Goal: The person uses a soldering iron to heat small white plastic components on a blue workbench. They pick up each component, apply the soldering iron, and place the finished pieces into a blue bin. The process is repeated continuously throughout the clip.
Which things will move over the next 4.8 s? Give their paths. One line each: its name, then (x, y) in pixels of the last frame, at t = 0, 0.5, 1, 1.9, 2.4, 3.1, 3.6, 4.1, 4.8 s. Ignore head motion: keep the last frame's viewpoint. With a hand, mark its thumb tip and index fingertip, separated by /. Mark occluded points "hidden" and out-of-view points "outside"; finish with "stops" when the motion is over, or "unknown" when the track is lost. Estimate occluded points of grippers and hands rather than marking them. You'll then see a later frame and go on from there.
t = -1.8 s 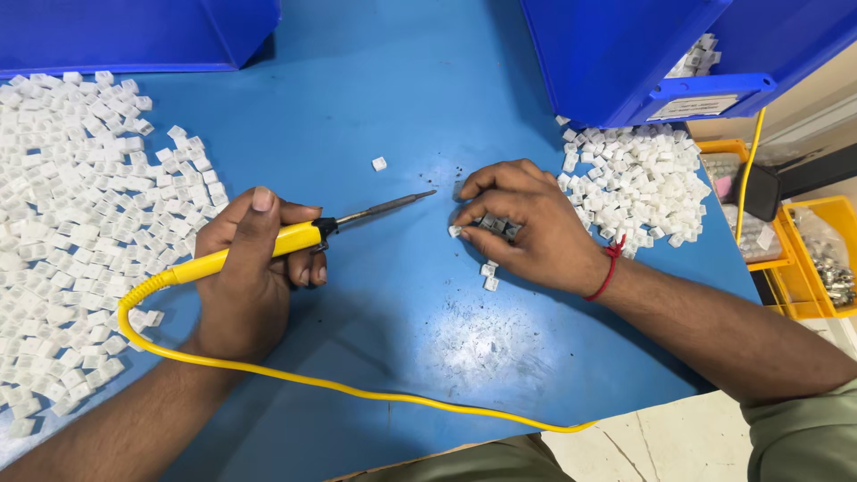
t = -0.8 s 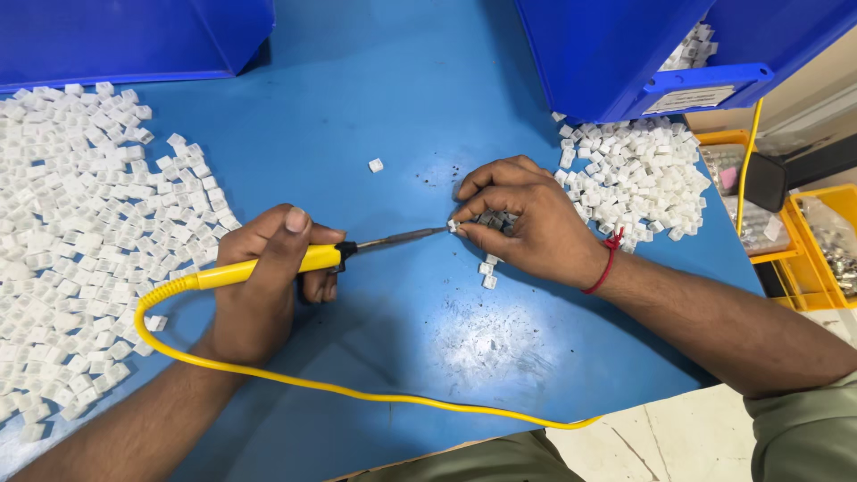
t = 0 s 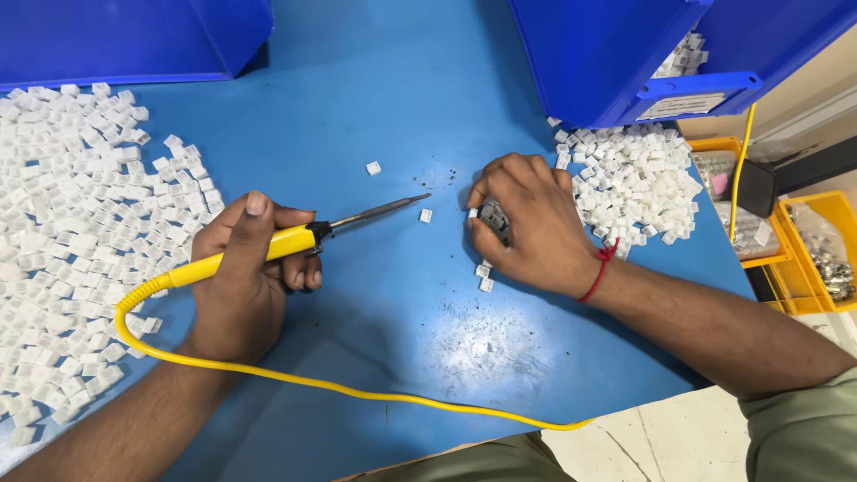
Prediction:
yellow soldering iron: (281, 244) (282, 244) (302, 258) (291, 246) (296, 254) (305, 263) (282, 246) stops
small white plastic component: (473, 213) (457, 223) (453, 224) (452, 224) (450, 227) (451, 227) (439, 222) stops
left hand: (252, 202)/(307, 226) (251, 201)/(305, 227) (290, 217)/(333, 244) (267, 201)/(318, 230) (282, 212)/(326, 240) (300, 221)/(335, 250) (256, 203)/(306, 227) stops
right hand: (478, 227)/(476, 207) (463, 233)/(461, 221) (463, 235)/(464, 228) (463, 234)/(459, 223) (459, 241)/(459, 226) (459, 241)/(460, 227) (466, 272)/(449, 219) (465, 267)/(455, 239) (459, 259)/(466, 245)

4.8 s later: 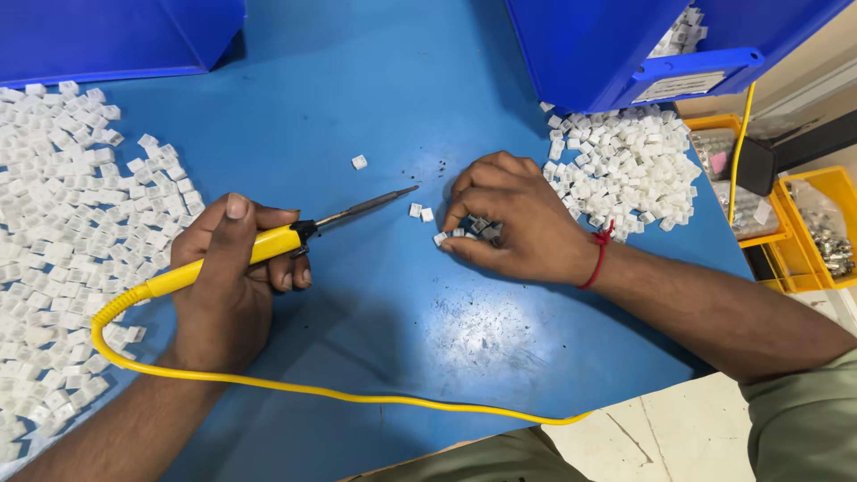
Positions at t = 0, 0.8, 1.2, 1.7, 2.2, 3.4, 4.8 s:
yellow soldering iron: (265, 245) (285, 262) (292, 265) (271, 250) (274, 249) (280, 252) (301, 268)
left hand: (233, 203)/(287, 226) (262, 219)/(315, 245) (277, 220)/(321, 249) (240, 206)/(302, 233) (243, 204)/(305, 233) (253, 210)/(307, 236) (292, 228)/(330, 253)
right hand: (447, 251)/(454, 236) (455, 241)/(448, 227) (455, 240)/(447, 226) (452, 243)/(449, 217) (455, 241)/(448, 223) (458, 256)/(468, 240) (462, 241)/(455, 230)

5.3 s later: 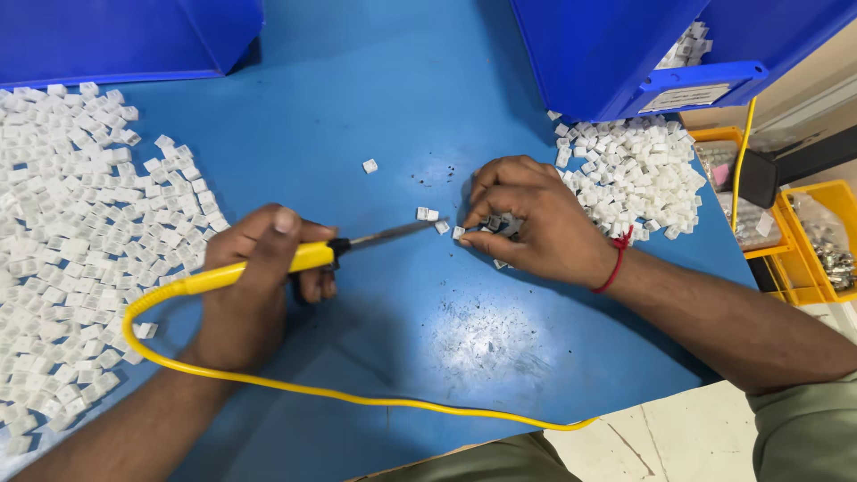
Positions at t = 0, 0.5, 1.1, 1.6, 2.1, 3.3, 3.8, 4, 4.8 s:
yellow soldering iron: (300, 257) (292, 252) (306, 263) (316, 266) (279, 239) (279, 241) (278, 242) (280, 244) (312, 266)
small white plastic component: (458, 233) (456, 236) (463, 235) (465, 234) (427, 184) stops
left hand: (286, 215)/(331, 242) (273, 209)/(323, 238) (296, 224)/(336, 248) (312, 225)/(349, 252) (249, 196)/(306, 219) (249, 194)/(304, 223) (246, 198)/(304, 224) (253, 204)/(305, 228) (312, 226)/(338, 253)
right hand: (467, 247)/(472, 228) (465, 254)/(467, 230) (472, 247)/(472, 232) (472, 246)/(475, 233) (469, 274)/(467, 238) (487, 248)/(469, 225) (458, 252)/(461, 233) (460, 250)/(460, 232) (469, 244)/(465, 236)

